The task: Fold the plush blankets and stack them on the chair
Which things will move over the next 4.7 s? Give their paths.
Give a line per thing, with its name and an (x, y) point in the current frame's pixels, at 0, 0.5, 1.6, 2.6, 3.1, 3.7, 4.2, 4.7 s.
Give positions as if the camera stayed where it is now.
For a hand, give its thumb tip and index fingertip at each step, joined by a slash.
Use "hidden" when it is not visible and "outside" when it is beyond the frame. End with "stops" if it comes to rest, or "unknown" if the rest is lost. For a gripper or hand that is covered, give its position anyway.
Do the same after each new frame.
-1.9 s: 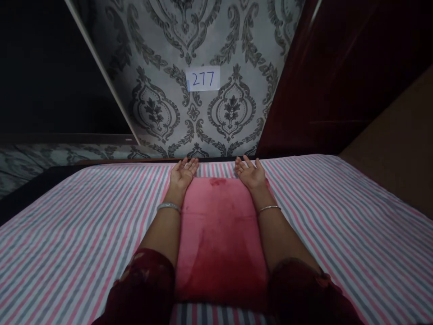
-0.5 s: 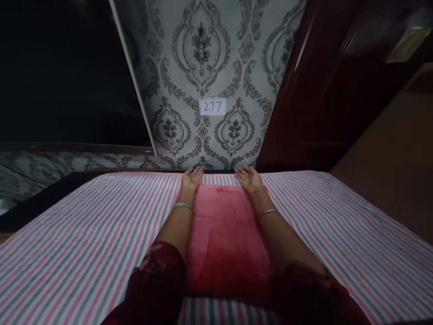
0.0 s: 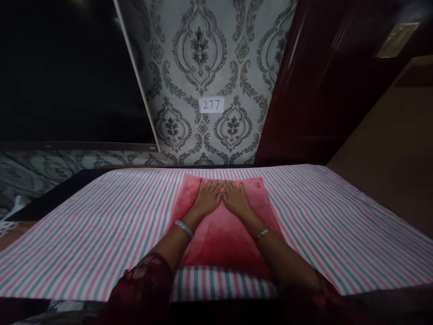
pink plush blanket: (223, 218) (223, 218) (223, 218) (223, 220) (223, 198) (231, 218) (229, 215) (229, 215)
left hand: (220, 195)/(222, 185) (206, 190)/(203, 183) (220, 234)/(220, 213) (188, 188)/(187, 191) (183, 164)/(182, 160) (177, 230)/(178, 221) (201, 239)/(204, 214) (190, 242)/(198, 216)
right hand: (224, 194)/(222, 184) (239, 191)/(241, 182) (235, 229)/(233, 212) (263, 193)/(259, 199) (267, 174)/(268, 171) (286, 241)/(281, 238) (257, 250)/(254, 220) (270, 250)/(259, 226)

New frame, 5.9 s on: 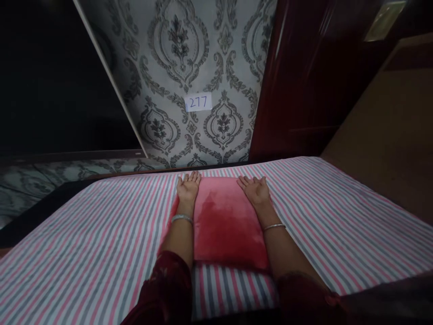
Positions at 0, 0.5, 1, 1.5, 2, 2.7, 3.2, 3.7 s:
left hand: (180, 177)/(185, 172) (220, 199)/(221, 186) (223, 213)/(221, 197) (197, 216)/(195, 201) (215, 238)/(217, 218) (213, 254)/(216, 231) (172, 230)/(168, 217) (176, 222)/(173, 208)
right hand: (264, 175)/(257, 176) (232, 194)/(227, 183) (230, 210)/(225, 196) (249, 216)/(247, 201) (244, 239)/(237, 218) (247, 251)/(240, 232) (278, 244)/(279, 222) unknown

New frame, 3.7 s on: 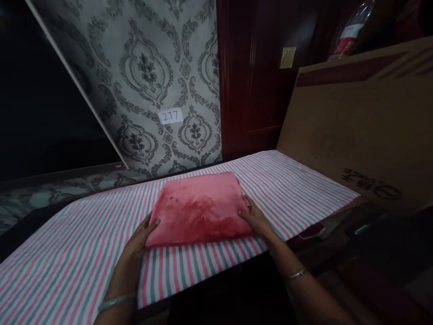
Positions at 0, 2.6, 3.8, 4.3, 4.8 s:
pink plush blanket: (199, 209) (205, 215) stops
left hand: (161, 219)/(157, 210) (165, 188)/(164, 195) (157, 219)/(158, 227) (160, 235)/(157, 245) (153, 233)/(153, 238)

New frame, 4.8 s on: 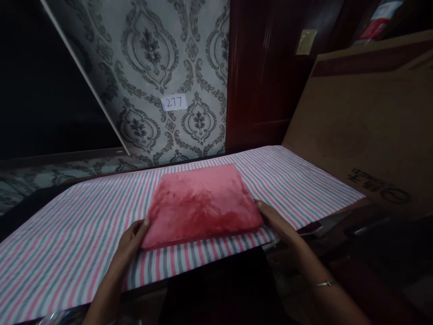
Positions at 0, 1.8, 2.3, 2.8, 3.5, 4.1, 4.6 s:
pink plush blanket: (201, 204) (198, 207) (198, 194) (201, 204) (198, 207) (210, 217) (211, 228)
left hand: (152, 218)/(152, 222) (154, 204)/(150, 200) unknown
right hand: (256, 201)/(246, 201) (244, 199)/(241, 190) (246, 198)/(242, 185) (246, 198)/(242, 188) (240, 200)/(237, 194) (266, 200)/(262, 198) (259, 262)/(242, 259)

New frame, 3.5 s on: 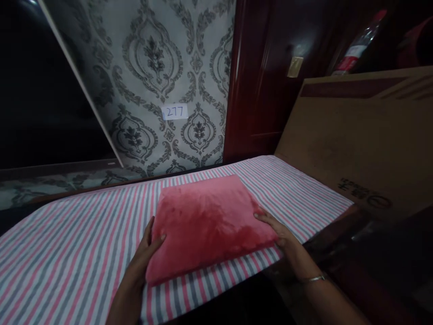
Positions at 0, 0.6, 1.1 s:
pink plush blanket: (208, 225) (224, 236) (232, 251)
left hand: (165, 228)/(154, 217) (181, 251)/(168, 234) (201, 282)/(184, 254)
right hand: (254, 215)/(247, 208) (279, 214)/(274, 212) (288, 287)/(265, 283)

